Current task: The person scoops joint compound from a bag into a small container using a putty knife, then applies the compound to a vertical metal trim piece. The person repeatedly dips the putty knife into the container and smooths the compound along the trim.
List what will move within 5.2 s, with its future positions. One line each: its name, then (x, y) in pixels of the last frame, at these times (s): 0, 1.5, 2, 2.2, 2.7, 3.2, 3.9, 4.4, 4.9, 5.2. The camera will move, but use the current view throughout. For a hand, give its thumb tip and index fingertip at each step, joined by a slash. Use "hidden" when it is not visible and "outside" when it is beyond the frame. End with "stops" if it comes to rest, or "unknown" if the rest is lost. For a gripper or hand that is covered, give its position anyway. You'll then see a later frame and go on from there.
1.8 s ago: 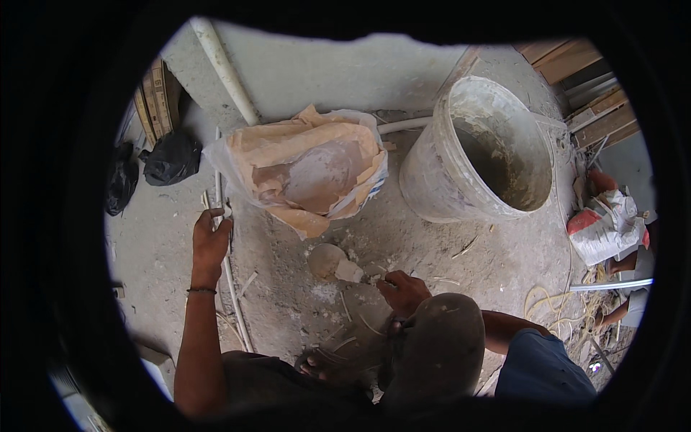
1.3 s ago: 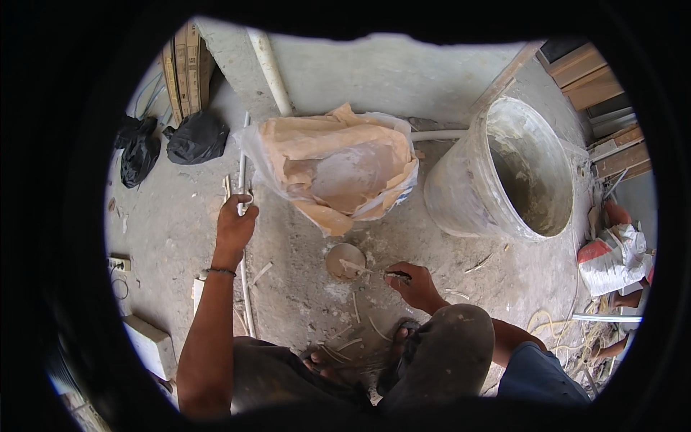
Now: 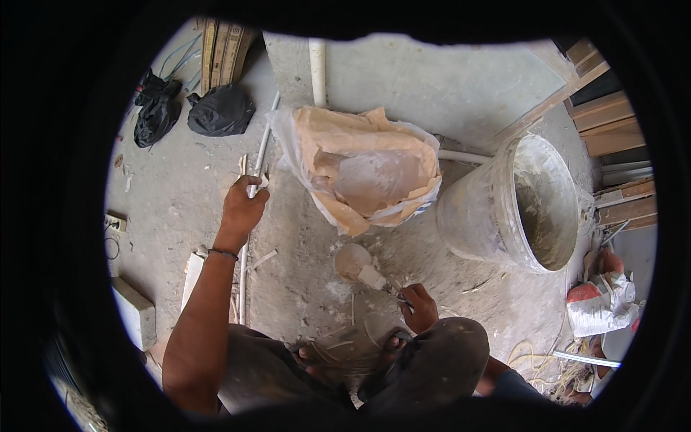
putty knife with dark handle: (385, 287) (376, 169) (370, 178) (367, 186) (359, 196) (344, 203) (364, 192) (375, 257) (374, 265) hidden
left hand: (263, 192)/(258, 184) (259, 197)/(257, 189) (256, 200)/(252, 192) (254, 201)/(250, 194) (252, 202)/(248, 194) (255, 202)/(250, 193) (267, 194)/(262, 186) (268, 196)/(264, 192) (331, 296)/(331, 260) (351, 263)/(352, 252)
right hand: (402, 304)/(402, 292) (386, 178)/(387, 176) (375, 182)/(377, 185) (379, 184)/(380, 184) (371, 187)/(373, 184) (355, 195)/(356, 195) (382, 187)/(385, 189) (400, 266)/(397, 257) (392, 277)/(388, 266) (383, 252)/(384, 249)

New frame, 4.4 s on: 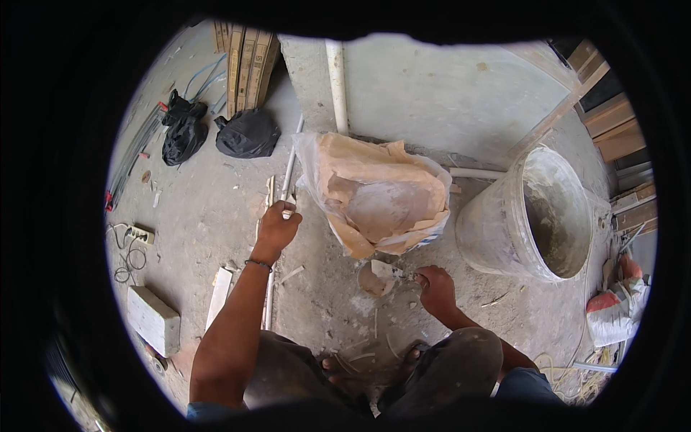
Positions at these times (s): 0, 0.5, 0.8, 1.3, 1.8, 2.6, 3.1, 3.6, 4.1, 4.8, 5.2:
left hand: (296, 215)/(292, 211) (354, 310)/(355, 276) (374, 279)/(375, 269) (376, 279)/(378, 268) (447, 241)/(436, 207) unknown
right hand: (421, 281)/(418, 272) (413, 292)/(409, 281) (405, 268)/(405, 265) (387, 277)/(391, 274) (420, 350)/(439, 342) unknown

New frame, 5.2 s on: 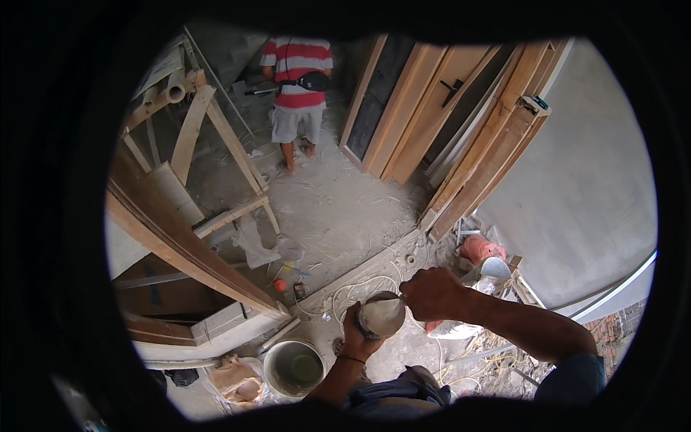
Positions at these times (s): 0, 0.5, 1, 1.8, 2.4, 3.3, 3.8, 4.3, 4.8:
small round compound container: (380, 315) (359, 246) (367, 200) (306, 146) (288, 141) (289, 126) (288, 129) stops
putty knife with dark handle: (391, 303) (378, 245) (374, 167) (306, 124) (283, 113) (289, 102) (290, 106) (287, 109) (290, 114)
left hand: (358, 303)/(381, 297) (333, 242)/(350, 232) (346, 196)/(360, 189) (289, 147)/(300, 140) (272, 144)/(282, 136) (272, 131)/(280, 124) (270, 132)/(280, 126) stops
right hand: (413, 305)/(416, 299) (389, 256)/(401, 249) (379, 169)/(378, 166) (315, 124)/(312, 123) (292, 113)/(286, 112) (295, 100)/(293, 100) (294, 103)/(295, 103) (292, 106)/(293, 106) (299, 113)/(294, 115)

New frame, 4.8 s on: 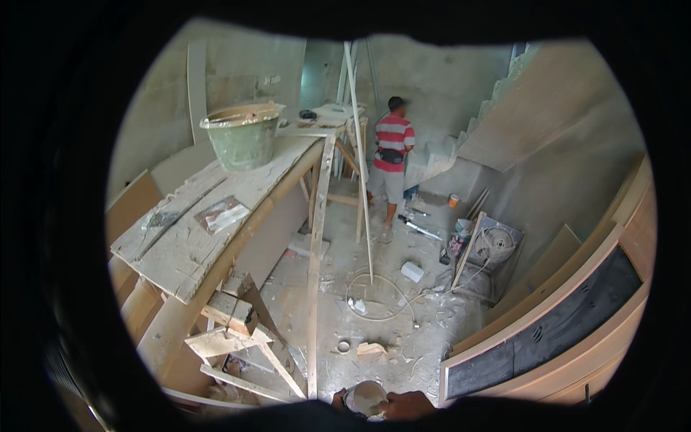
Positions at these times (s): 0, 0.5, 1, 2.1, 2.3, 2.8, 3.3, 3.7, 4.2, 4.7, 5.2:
small round compound container: (365, 399) (362, 399) (360, 398) (411, 313) (398, 306) hidden hidden hidden hidden hidden hidden
putty knife with dark handle: (380, 405) hidden hidden (431, 301) (419, 288) hidden hidden hidden hidden hidden hidden
left hand: (344, 391)/(366, 387) (340, 394)/(359, 387) (343, 387)/(362, 382) (392, 311)/(404, 304) (382, 305)/(394, 295) (371, 274)/(381, 268) (357, 277)/(362, 270) (354, 256)/(358, 249) (352, 248)/(356, 241) stops
right hand: (390, 415)/(384, 410) (388, 408)/(395, 405) (372, 395)/(364, 387) (438, 310)/(441, 309) (426, 289)/(425, 287) (405, 267)/(399, 267) (398, 258)/(404, 259) (390, 247)/(381, 245) (394, 244)/(390, 244) (380, 248)/(378, 245) (381, 254)/(378, 250)

